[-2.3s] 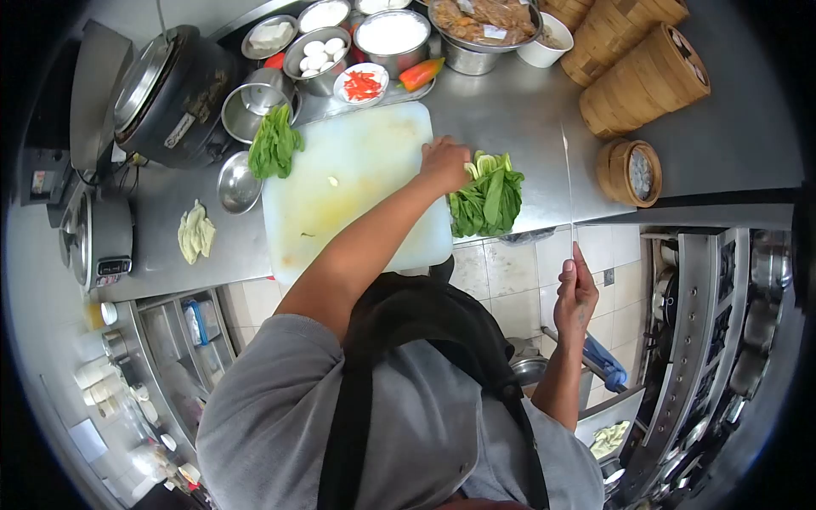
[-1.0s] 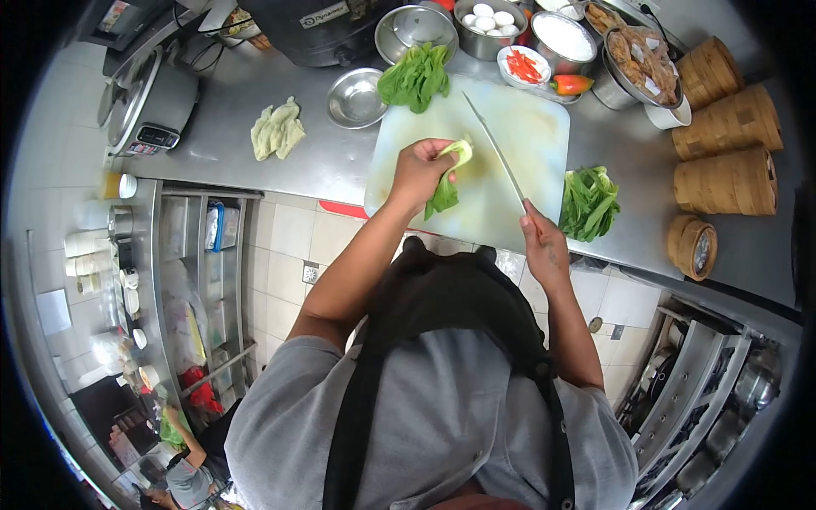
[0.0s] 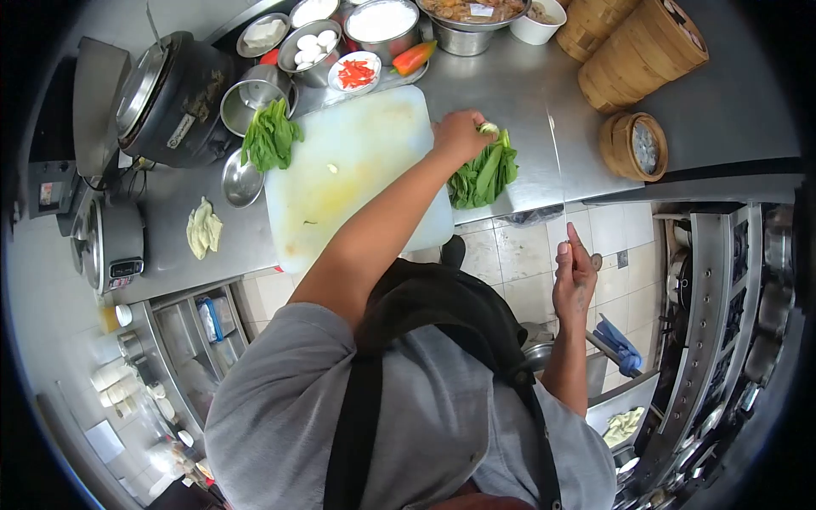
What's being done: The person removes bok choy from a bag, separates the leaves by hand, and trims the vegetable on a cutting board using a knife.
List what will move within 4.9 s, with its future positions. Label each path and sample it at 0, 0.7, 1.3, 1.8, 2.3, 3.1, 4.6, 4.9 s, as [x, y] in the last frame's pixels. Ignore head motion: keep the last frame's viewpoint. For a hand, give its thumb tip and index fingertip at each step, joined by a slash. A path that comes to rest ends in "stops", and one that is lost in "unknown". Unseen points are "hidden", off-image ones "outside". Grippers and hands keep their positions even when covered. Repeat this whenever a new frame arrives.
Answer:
chef's knife with orange handle: [561, 185] [460, 166] [364, 205] [347, 212] [345, 211] [554, 174] [325, 153] [312, 170]
bok choy piece: [485, 143] [369, 153] [316, 210] [289, 212] [290, 213] hidden hidden hidden
bok choy piece: hidden hidden hidden hidden hidden hidden [322, 244] [314, 258]
left hand: [492, 136]/[478, 124] [359, 125]/[360, 117] [310, 192]/[316, 187] [283, 196]/[275, 190] [285, 198]/[276, 192] [451, 118]/[440, 117] [312, 230]/[313, 226] [308, 239]/[308, 225]
right hand: [563, 244]/[569, 228] [479, 229]/[481, 200] [400, 253]/[391, 226] [391, 266]/[381, 237] [386, 265]/[378, 237] [553, 249]/[566, 226] [320, 226]/[326, 193] [319, 224]/[324, 193]

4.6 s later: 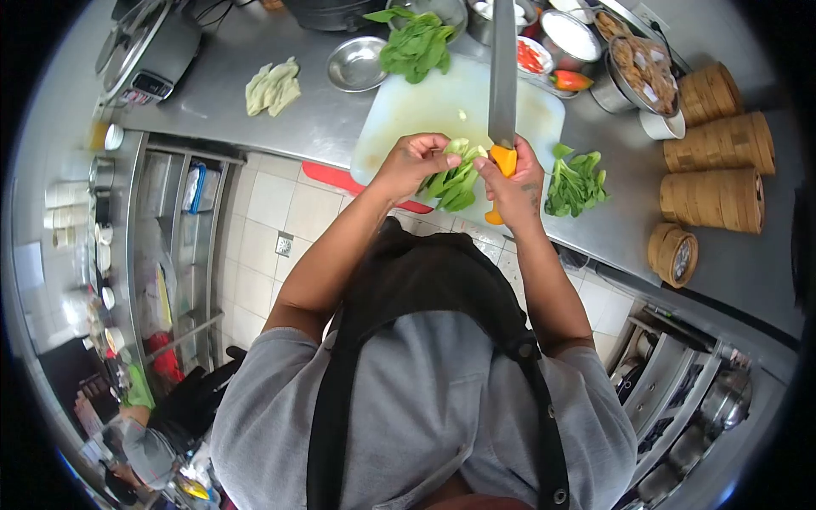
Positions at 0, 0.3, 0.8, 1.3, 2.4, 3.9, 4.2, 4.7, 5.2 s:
chef's knife with orange handle: [502, 102] [469, 106] [455, 162] [528, 148] [642, 239] [610, 180] stops
bunch of trimmed bok choy: [416, 45] [416, 45] [416, 45] [416, 45] [416, 45] [416, 45] [416, 45] [414, 44] [432, 60]
bok choy piece: [456, 175] [427, 182] [414, 174] [406, 72] hidden hidden hidden hidden hidden
bok choy piece: hidden hidden hidden hidden [618, 158] [493, 130] [428, 112] [392, 25] hidden
bok choy piece: hidden hidden hidden hidden [585, 196] [569, 184] [563, 161] [429, 65] hidden
left hand: [454, 157]/[454, 153] [438, 162]/[439, 149] [425, 155]/[430, 147] [411, 60]/[412, 49] [632, 156]/[622, 146] [488, 107]/[480, 92] [447, 121]/[440, 95] [394, 21]/[386, 22] [391, 18]/[391, 10]
right hand: [476, 159]/[491, 135] [465, 156]/[481, 133] [490, 210]/[493, 187] [546, 215]/[552, 201] [628, 274]/[630, 270] [581, 170]/[576, 161] [567, 134]/[554, 138] [416, 33]/[428, 31] [417, 5]/[457, 4]

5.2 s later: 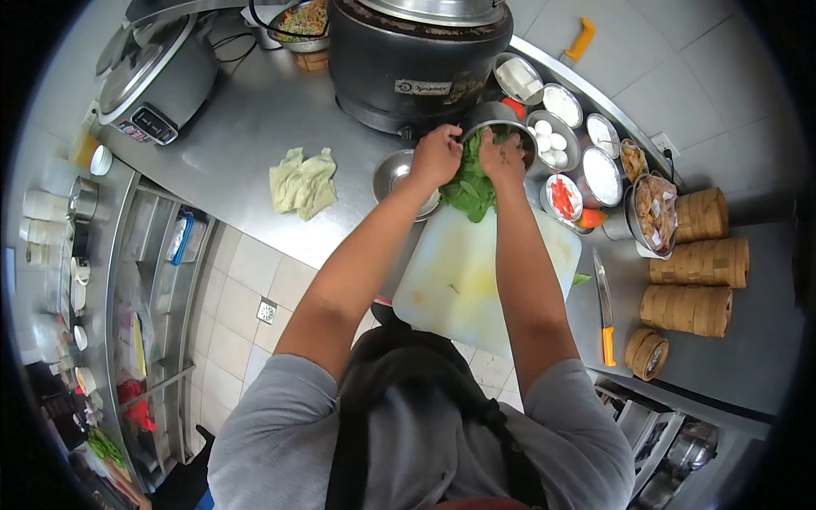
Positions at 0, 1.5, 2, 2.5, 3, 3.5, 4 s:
small steel bowl: [404, 185] [417, 231] [338, 298] [177, 446] [212, 509] outside outside
bunch of trimmed bok choy: [472, 182] [439, 247] [364, 306] [193, 439] [216, 503] outside outside
left hand: [458, 146]/[457, 134] [400, 253]/[385, 243] [318, 308]/[308, 298] [192, 434]/[186, 430] [225, 504]/[224, 505] outside outside
right hand: [484, 134]/[516, 136] [445, 251]/[434, 209] [345, 296]/[348, 254] [177, 456]/[163, 453] outside outside outside

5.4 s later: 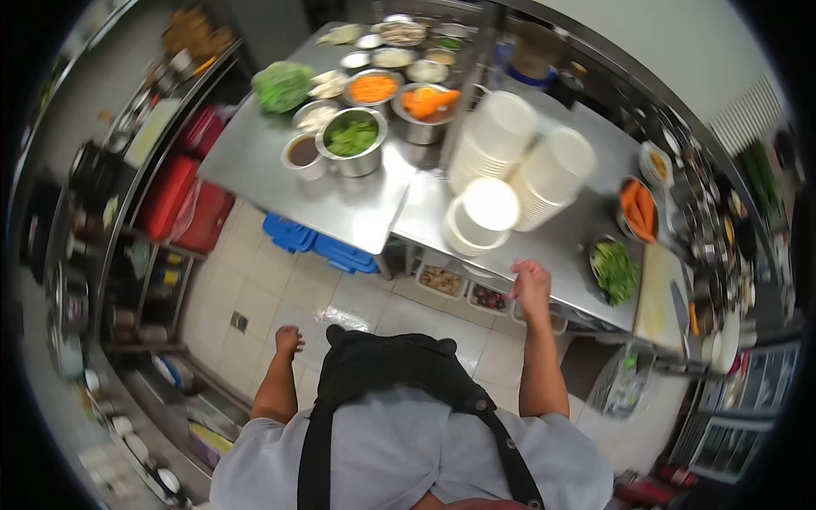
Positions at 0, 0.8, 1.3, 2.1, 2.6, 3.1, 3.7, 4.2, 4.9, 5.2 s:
chef's knife with orange handle: [189, 77] [189, 77] [189, 77] [189, 77] [189, 77] [189, 78] [172, 74] [180, 54] [155, 114] [163, 100]
green plastic bag: [283, 87] [283, 87] [284, 89] [128, 149] [118, 184] stops
large bunch of whole bok choy: [283, 87] [283, 87] [285, 90] [128, 149] [118, 183] stops
left hand: [298, 329]/[299, 330] [209, 320]/[214, 318] [179, 326]/[182, 330] [104, 172]/[105, 174] [101, 191]/[97, 193] [165, 84]/[160, 82] [157, 110]/[147, 114] [177, 91]/[178, 90] [148, 139]/[138, 153] [152, 123]/[143, 136]
right hand: [515, 261]/[510, 272] [214, 184]/[219, 181] [288, 84]/[295, 74] [116, 127]/[116, 126] [134, 130]/[134, 120] [196, 71]/[199, 68] [180, 61]/[178, 60] [190, 44]/[193, 41] [160, 101]/[164, 99] [169, 89]/[172, 89]

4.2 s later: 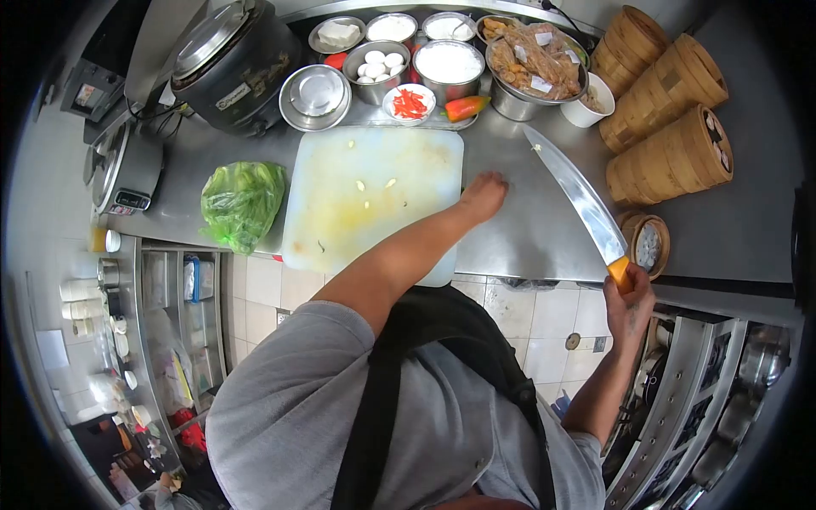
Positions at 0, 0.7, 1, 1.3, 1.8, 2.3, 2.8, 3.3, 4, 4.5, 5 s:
chef's knife with orange handle: [592, 214] [417, 172] [453, 190] [434, 230] [399, 261] [362, 259] [393, 286] [499, 358] [531, 340] [554, 367] [344, 204]
single green bok choy leaf: [478, 176] [478, 176] [478, 176] [478, 176] [402, 215] [374, 207] [408, 236] [517, 326] hidden hidden hidden
left hand: [496, 193]/[502, 187] [339, 241]/[304, 231] [376, 220]/[346, 198] [341, 225]/[323, 195] [355, 233]/[340, 189] [357, 227]/[342, 183] [336, 223]/[338, 191] [359, 224]/[365, 206] [258, 224]/[251, 211] [212, 216]/[193, 219] [216, 242]/[215, 245]
right hand: [613, 277]/[626, 267] [443, 196]/[455, 188] [476, 226]/[484, 218] [454, 270]/[466, 276] [392, 287]/[392, 312] [352, 279]/[352, 304] [381, 315]/[369, 336] [493, 376]/[472, 388] [525, 364]/[526, 365] [525, 378]/[519, 377] [340, 261]/[355, 264]

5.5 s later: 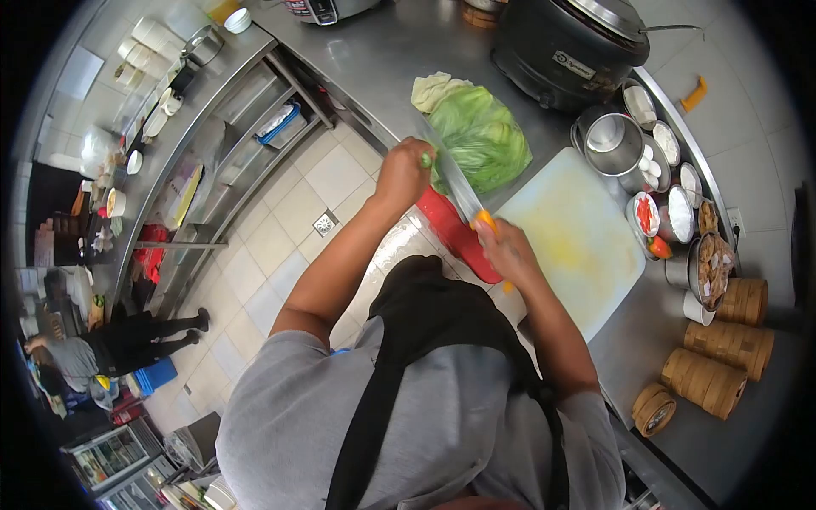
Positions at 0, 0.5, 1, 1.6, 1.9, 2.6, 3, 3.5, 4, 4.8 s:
chef's knife with orange handle: [462, 194] [580, 241] [587, 262] stops
green plastic bag: [478, 139] [465, 141] [468, 142] [474, 161] [497, 152] [505, 167] [497, 153] [502, 156] [509, 132] [490, 92]
large bunch of whole bok choy: [479, 138] [472, 141] [472, 142] [467, 161] [486, 140] [496, 157] [503, 137] [505, 133] [492, 102] [463, 93]
left hand: [427, 157]/[428, 153] [381, 181]/[368, 175] [424, 116]/[428, 117] [426, 130]/[435, 133] [418, 130]/[427, 137] [444, 84]/[491, 91] [511, 104]/[492, 86] [490, 84]/[489, 92] [499, 55]/[495, 58] [439, 64]/[449, 37]
right hand: [477, 220]/[485, 234] [592, 289]/[602, 285] [531, 223]/[561, 195] [483, 143]/[496, 136] [547, 101]/[552, 104] [558, 91]/[555, 94] [541, 136]/[541, 124] [563, 118]/[564, 124] [574, 98]/[573, 101] [526, 22]/[531, 25]

